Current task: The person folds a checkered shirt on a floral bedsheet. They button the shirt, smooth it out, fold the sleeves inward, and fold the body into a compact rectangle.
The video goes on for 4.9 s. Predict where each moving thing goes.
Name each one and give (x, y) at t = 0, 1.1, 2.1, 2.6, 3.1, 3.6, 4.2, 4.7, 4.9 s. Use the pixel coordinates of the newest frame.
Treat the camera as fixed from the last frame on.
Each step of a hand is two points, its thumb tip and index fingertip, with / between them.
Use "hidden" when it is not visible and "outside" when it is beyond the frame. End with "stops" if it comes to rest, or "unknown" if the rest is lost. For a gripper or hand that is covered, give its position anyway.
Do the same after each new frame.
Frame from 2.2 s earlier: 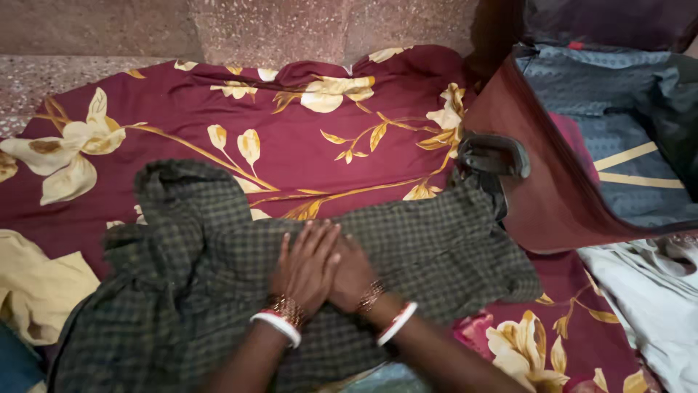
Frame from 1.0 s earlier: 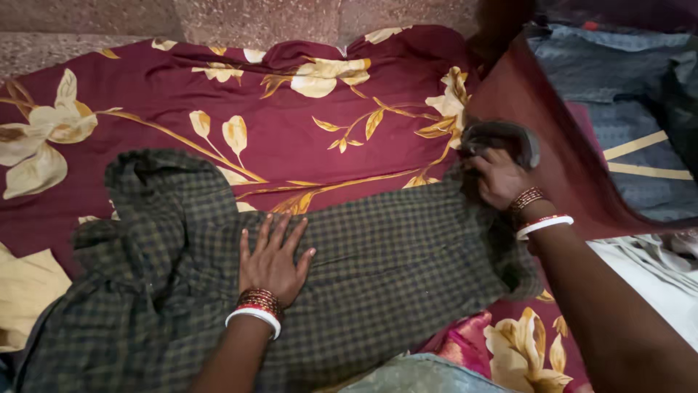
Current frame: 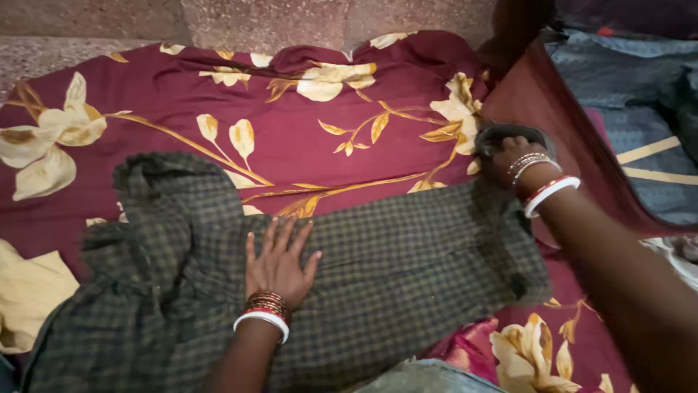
dark green checkered shirt: (300, 282) (297, 278) (288, 279) (293, 282) (290, 285) (291, 278) (305, 242) (292, 214) (293, 213)
left hand: (317, 252)/(306, 219) (166, 189)/(151, 182) (216, 242)/(189, 216) (249, 280)/(226, 236) (305, 290)/(289, 238) (251, 249)/(231, 203) (185, 175)/(179, 162) (322, 210)/(315, 175) (318, 232)/(306, 199)
right hand: (482, 172)/(492, 155) (351, 230)/(365, 199) (392, 221)/(385, 187) (421, 228)/(420, 222) (305, 269)/(303, 233) (394, 230)/(391, 184) (423, 155)/(427, 145) (343, 210)/(345, 182) (394, 217)/(399, 203)

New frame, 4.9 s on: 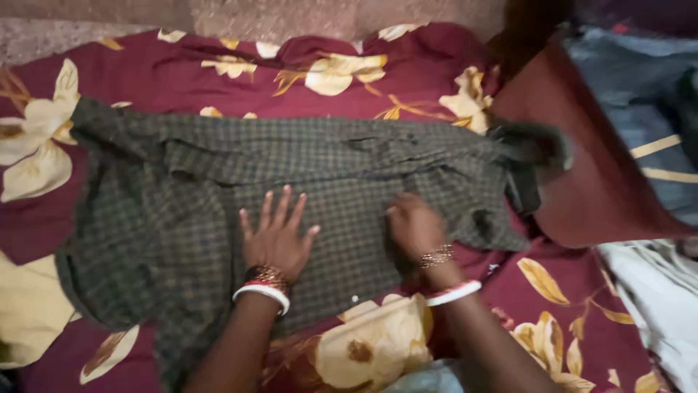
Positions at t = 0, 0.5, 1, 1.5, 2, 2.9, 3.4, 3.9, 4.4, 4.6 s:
left hand: (316, 227)/(302, 193) (320, 247)/(306, 213) (324, 248)/(307, 213) (389, 279)/(387, 258) (388, 272)/(386, 266) (360, 275)/(359, 239) (183, 256)/(174, 251) (98, 277)/(55, 240) (211, 293)/(192, 247) (204, 312)/(165, 260)
right hand: (393, 210)/(398, 196) (512, 202)/(510, 197) (469, 215)/(462, 222) (466, 205)/(449, 200) (517, 177)/(502, 170) (449, 212)/(459, 201) (269, 281)/(271, 242) (272, 281)/(274, 241) (276, 284)/(277, 244) (284, 302)/(284, 258)

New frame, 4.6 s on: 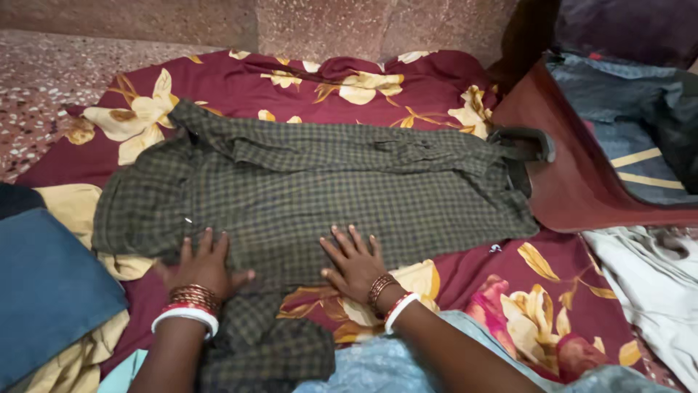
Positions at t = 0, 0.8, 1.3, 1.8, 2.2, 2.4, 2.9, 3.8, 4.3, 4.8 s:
dark green checkered shirt: (322, 202) (315, 203) (310, 187) (315, 182) (310, 181) (309, 183) (317, 181) (308, 185) stops
left hand: (260, 274)/(232, 231) (288, 284)/(278, 267) (228, 215)/(233, 211) (368, 218)/(360, 200) (354, 229)/(348, 202) (356, 221)/(348, 199) (295, 216)/(279, 183) (220, 243)/(220, 204) (226, 221)/(240, 198) (234, 246)/(244, 233)
right hand: (322, 275)/(322, 240) (454, 247)/(444, 234) (472, 199)/(472, 196) (394, 221)/(397, 193) (457, 210)/(462, 188) (452, 208)/(454, 200) (294, 271)/(293, 269) (421, 209)/(441, 179) (478, 182)/(473, 167) (468, 205)/(463, 189)

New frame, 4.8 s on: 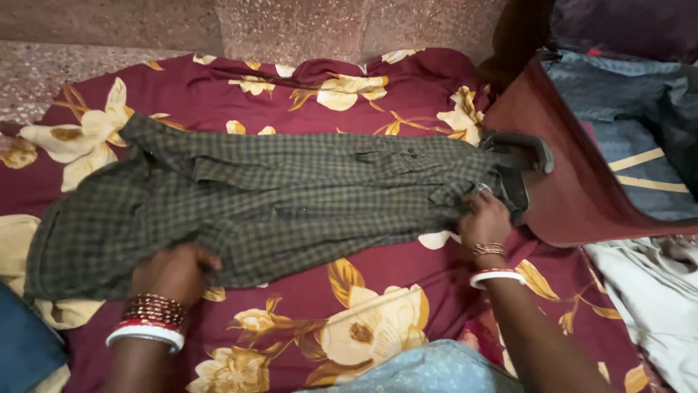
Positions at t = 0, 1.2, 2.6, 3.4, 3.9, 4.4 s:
left hand: (204, 274)/(216, 259) (264, 215)/(262, 216) (325, 236)/(325, 206) (330, 245)/(334, 214) (332, 246)/(335, 212) (329, 246)/(330, 214)
right hand: (463, 217)/(457, 200) (405, 210)/(403, 209) (507, 186)/(504, 183) (451, 182)/(454, 179) (371, 229)/(378, 201) (499, 224)/(505, 211)

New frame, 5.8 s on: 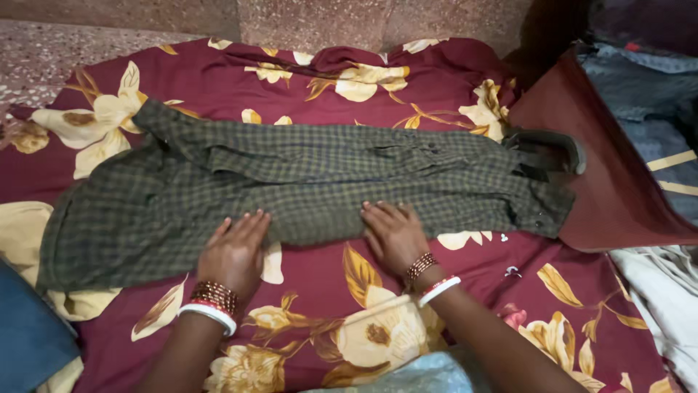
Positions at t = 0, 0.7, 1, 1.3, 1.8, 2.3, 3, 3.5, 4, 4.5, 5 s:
dark green checkered shirt: (300, 188) (301, 185) (307, 207) (302, 219) (299, 230) (293, 231) (295, 230) (296, 228) (294, 228) stops
left hand: (259, 243)/(267, 212) (197, 231)/(215, 206) (170, 259)/(197, 228) (147, 303)/(149, 277) (245, 274)/(245, 246) (258, 258)/(253, 227) (205, 245)/(201, 240) (194, 190)/(194, 199) (183, 197)/(175, 195) (337, 205)/(329, 180) (336, 208)/(325, 182)
right hand: (366, 236)/(366, 209) (439, 202)/(424, 180) (464, 237)/(442, 207) (467, 247)/(443, 221) (386, 241)/(379, 215) (389, 245)/(392, 224) (383, 235)/(384, 231) (325, 210)/(327, 184) (325, 211)/(326, 184) (343, 216)/(339, 191) (461, 193)/(468, 187)

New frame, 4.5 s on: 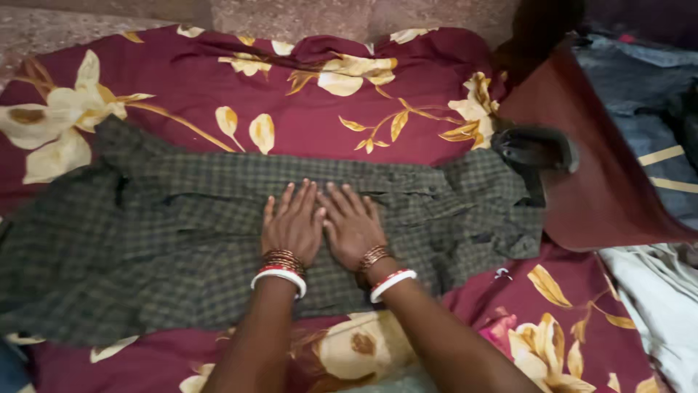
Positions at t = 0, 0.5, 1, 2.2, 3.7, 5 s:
dark green checkered shirt: (273, 238) (271, 235) (265, 236) (217, 234) stops
left hand: (322, 208)/(313, 181) (321, 211)/(309, 183) (349, 226)/(339, 195) (262, 185)/(271, 171) (314, 239)/(304, 231) (352, 221)/(337, 188)
right hand: (328, 219)/(325, 193) (451, 194)/(458, 187) (467, 205)/(484, 211) (316, 261)/(302, 237) (366, 196)/(374, 189) (378, 186)/(378, 176)

